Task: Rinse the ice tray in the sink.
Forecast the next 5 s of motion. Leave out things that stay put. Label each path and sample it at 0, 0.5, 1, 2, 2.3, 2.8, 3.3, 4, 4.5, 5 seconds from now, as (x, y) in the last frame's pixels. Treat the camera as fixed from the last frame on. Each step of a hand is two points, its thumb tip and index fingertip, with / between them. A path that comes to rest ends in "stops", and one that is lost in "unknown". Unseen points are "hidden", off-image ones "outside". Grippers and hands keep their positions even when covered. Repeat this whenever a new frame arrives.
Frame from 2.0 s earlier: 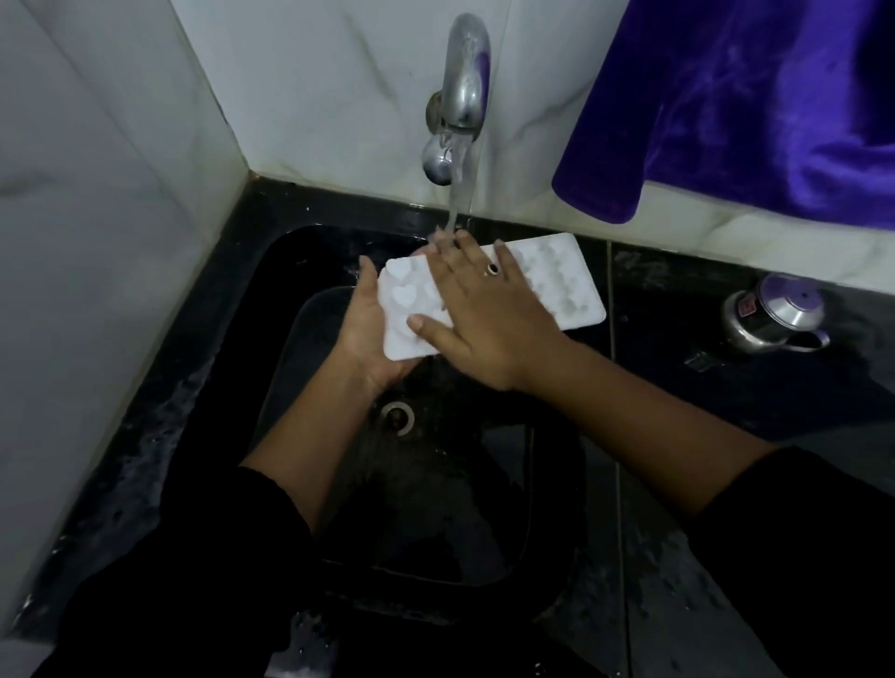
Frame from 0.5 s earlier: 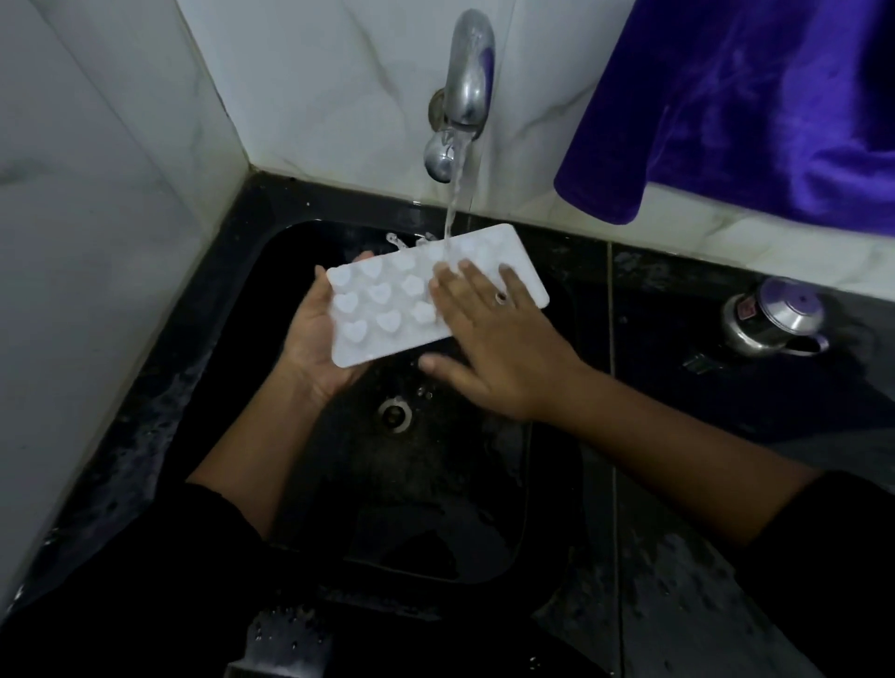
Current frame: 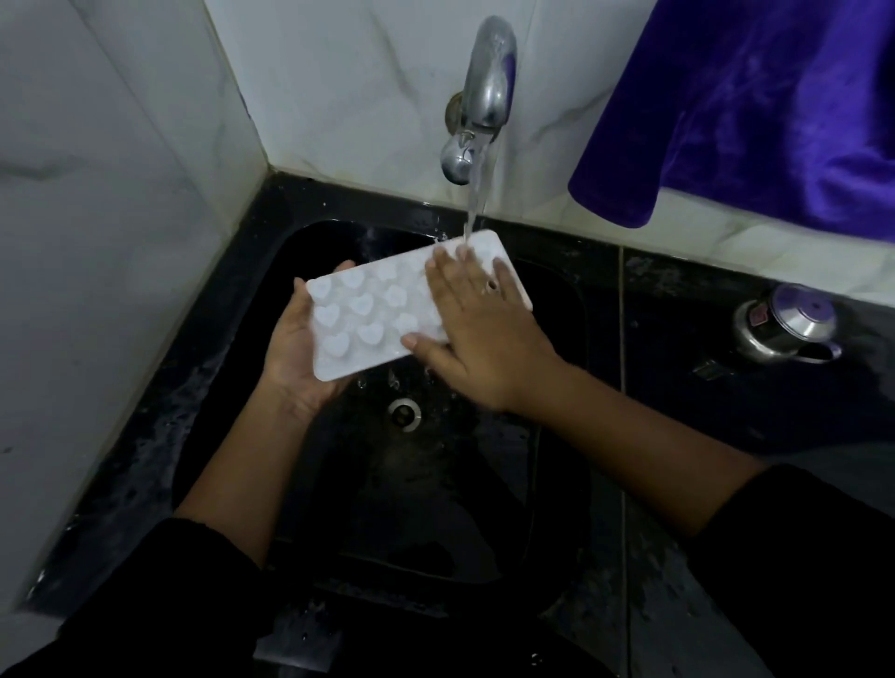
white ice cube tray: (415, 303) (397, 307) (391, 315) (377, 326) (376, 305) (378, 311) (388, 317) (414, 337) (410, 315) (418, 330)
left hand: (313, 278)/(356, 274) (296, 279)/(343, 273) (286, 286)/(337, 279) (270, 308)/(320, 298) (266, 280)/(317, 273) (272, 286)/(317, 279) (287, 289)/(335, 284) (327, 265)/(367, 287) (392, 296)/(403, 299) (395, 304)/(410, 300)
right hand: (409, 341)/(432, 266) (418, 349)/(441, 272) (441, 307)/(461, 249) (439, 277)/(448, 277) (458, 231)/(449, 261) (472, 264)/(463, 294) (476, 262)/(466, 289) (475, 297)/(463, 319) (440, 322)/(430, 341) (454, 311)/(440, 324)

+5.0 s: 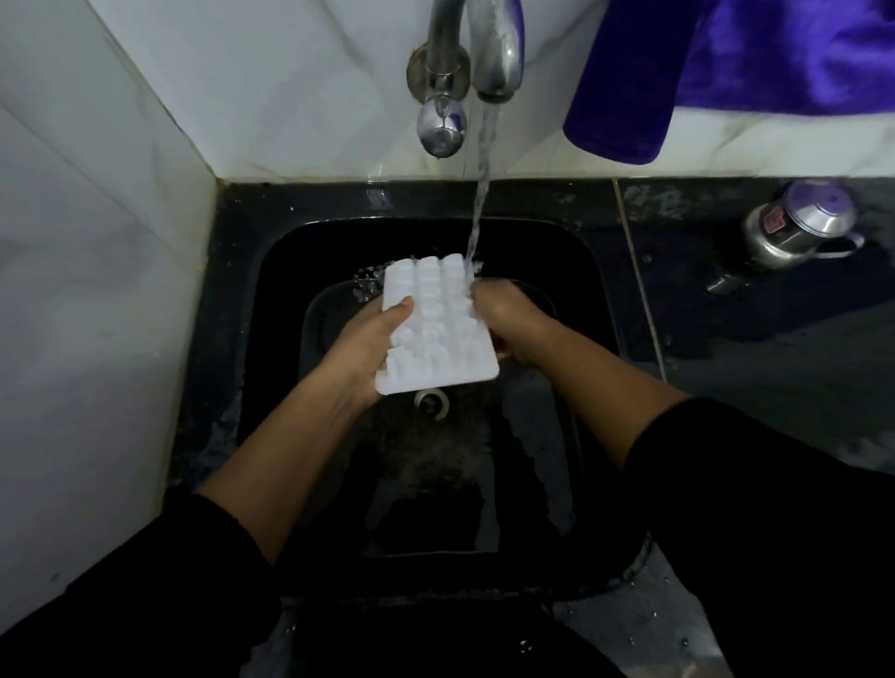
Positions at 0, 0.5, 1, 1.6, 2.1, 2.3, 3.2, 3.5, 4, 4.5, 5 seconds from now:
white ice cube tray: (435, 324) (420, 328) (424, 333) (433, 314) (446, 315) (483, 309) (495, 333) (492, 336) (487, 279) (491, 317) (492, 310)
left hand: (405, 303)/(418, 295) (397, 303)/(406, 293) (404, 312)/(411, 298) (409, 298)/(418, 289) (421, 291)/(427, 284) (438, 315)/(459, 309) (449, 277)/(464, 286) (440, 229)/(452, 275) (439, 297)/(460, 289) (437, 335)/(456, 312) (467, 276)/(470, 299)
right hand: (467, 295)/(456, 312) (457, 275)/(444, 296) (460, 287)/(450, 301) (472, 312)/(460, 324) (459, 290)/(459, 309) (498, 291)/(496, 307) (520, 315)/(514, 325) (515, 344)/(520, 322) (519, 280)/(521, 266) (514, 301)/(504, 312) (518, 295)/(506, 312)

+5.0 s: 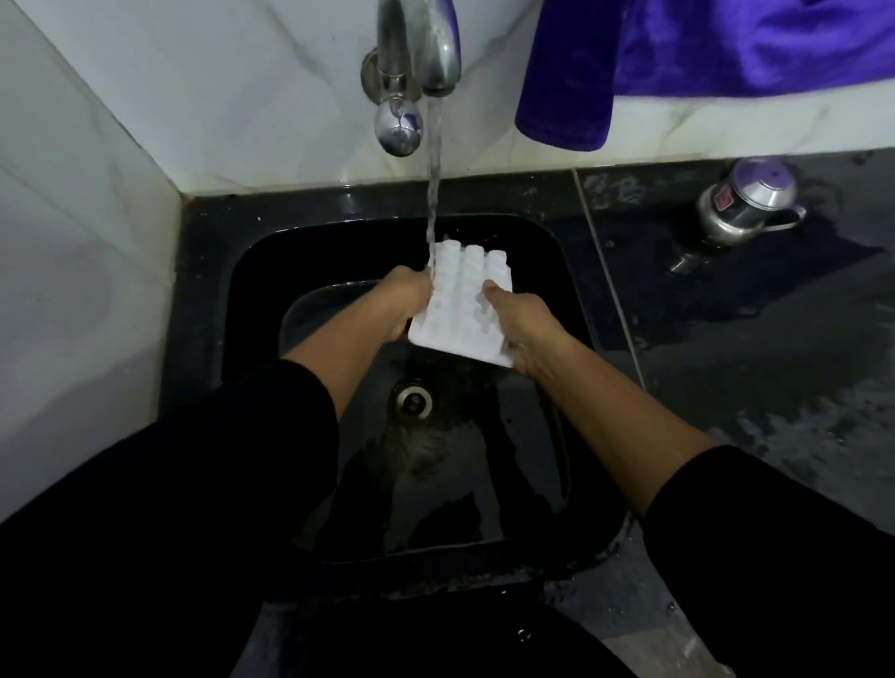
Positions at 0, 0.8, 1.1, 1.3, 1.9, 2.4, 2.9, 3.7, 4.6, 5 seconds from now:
white ice cube tray: (464, 303) (426, 325) (424, 310) (429, 318) (423, 307) (421, 306) (422, 293) (441, 272) (456, 310) (437, 302)
left hand: (437, 271)/(443, 294) (335, 249)/(390, 276) (338, 274)/(388, 292) (357, 292)/(413, 301) (357, 270)/(391, 273) (344, 281)/(392, 277) (341, 271)/(388, 257) (345, 267)/(392, 252) (360, 274)/(419, 274) (339, 260)/(395, 265)
right hand: (488, 286)/(479, 304) (439, 256)/(455, 287) (359, 311)/(404, 275) (412, 279)/(441, 259) (402, 265)/(440, 255) (405, 260)/(436, 268) (378, 286)/(422, 263) (379, 298)/(414, 265) (395, 327)/(393, 299) (398, 309)/(382, 290)

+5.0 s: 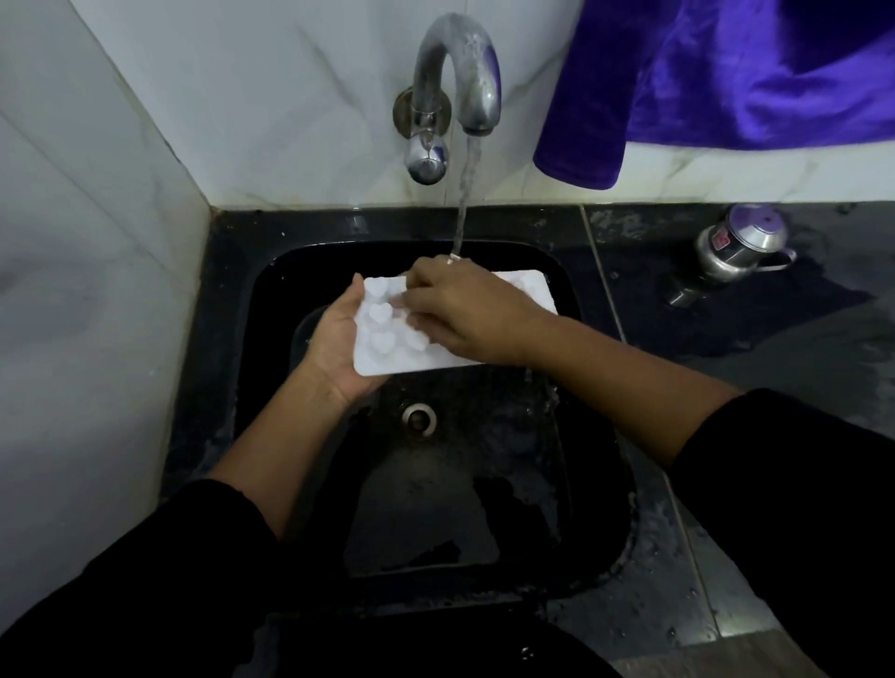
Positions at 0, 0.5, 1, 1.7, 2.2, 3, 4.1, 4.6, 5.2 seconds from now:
white ice cube tray: (453, 320) (409, 311) (411, 298) (399, 273) (388, 279) (395, 301) (378, 290) (462, 300) (373, 298)
left hand: (362, 276)/(415, 284) (338, 243)/(388, 261) (312, 253)/(397, 256) (338, 246)/(404, 241) (329, 254)/(392, 251) (295, 291)/(325, 285) (194, 286)/(267, 285) (311, 324)/(385, 362) (183, 329)/(272, 313)
right hand: (417, 325)/(402, 307) (437, 338)/(415, 298) (416, 325)/(421, 300) (421, 361)/(432, 322) (441, 375)/(433, 325) (492, 286)/(473, 275) (491, 286)/(472, 258) (532, 255)/(558, 272) (475, 274)/(466, 267)

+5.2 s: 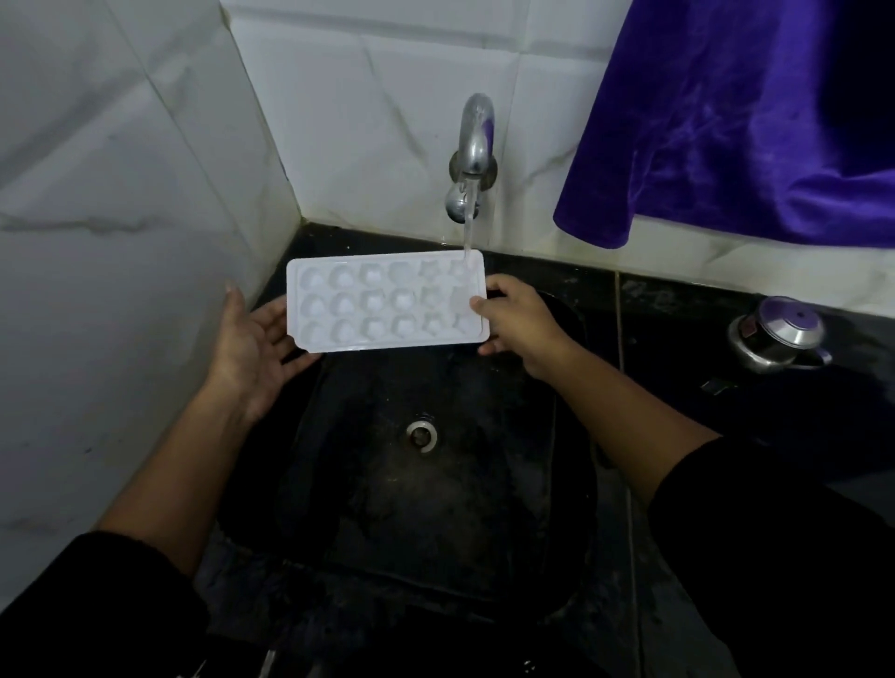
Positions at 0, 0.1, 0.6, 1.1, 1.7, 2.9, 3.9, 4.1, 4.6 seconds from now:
white ice cube tray: (387, 301) (413, 296) (534, 305) (438, 295) (479, 305) (409, 320) (388, 330) (391, 323) (390, 285)
left hand: (239, 288)/(309, 297) (267, 288)/(331, 301) (408, 291)/(455, 318) (298, 238)/(363, 250) (372, 314)/(416, 338) (333, 309)/(351, 307) (320, 306)/(337, 299) (313, 281)/(341, 284) (261, 195)/(328, 227)
right hand: (477, 299)/(472, 293) (493, 290)/(488, 282) (611, 291)/(601, 286) (517, 340)/(511, 332) (539, 271)/(534, 265) (485, 267)/(489, 284) (455, 297)/(453, 330) (473, 281)/(462, 308) (490, 229)/(475, 264)

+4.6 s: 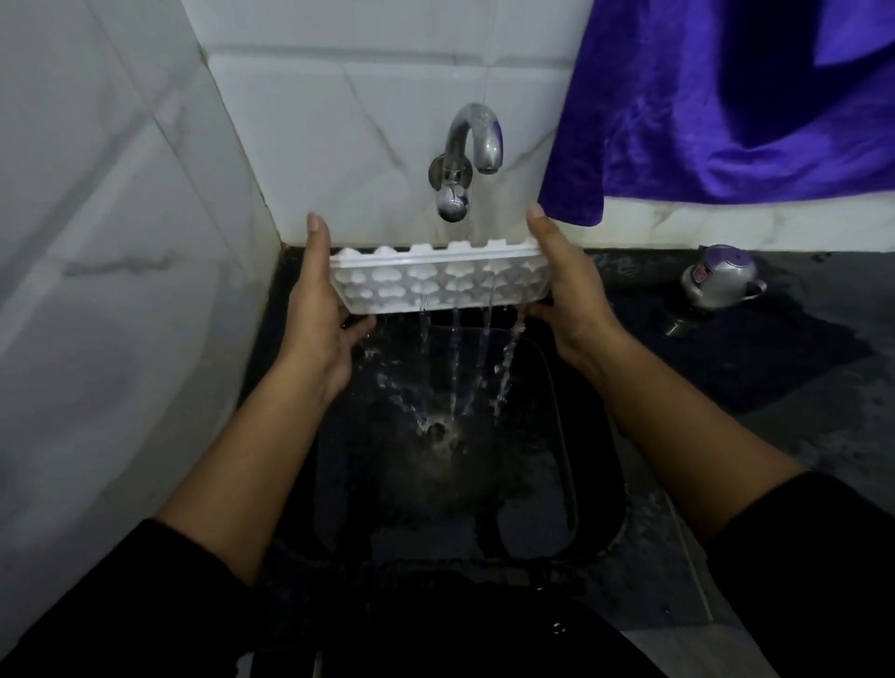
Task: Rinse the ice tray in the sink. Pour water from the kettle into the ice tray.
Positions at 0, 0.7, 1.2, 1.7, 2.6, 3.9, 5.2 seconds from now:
white ice cube tray: (438, 277) (428, 309) (428, 371) (433, 281) (449, 367) (741, 395) (736, 399)
small steel kettle with lid: (720, 278) (720, 278) (720, 278) (720, 278) (720, 278) (720, 278) (760, 289)
left hand: (318, 211)/(362, 236) (346, 280)/(351, 281) (352, 351)/(362, 348) (325, 289)/(320, 266) (372, 374)/(379, 364) (753, 405)/(720, 396) (762, 432)/(685, 399)
right hand: (526, 212)/(506, 247) (498, 285)/(490, 295) (491, 337)/(489, 343) (532, 260)/(535, 240) (520, 360)/(518, 369) (834, 383)/(826, 379) (802, 282)/(818, 302)

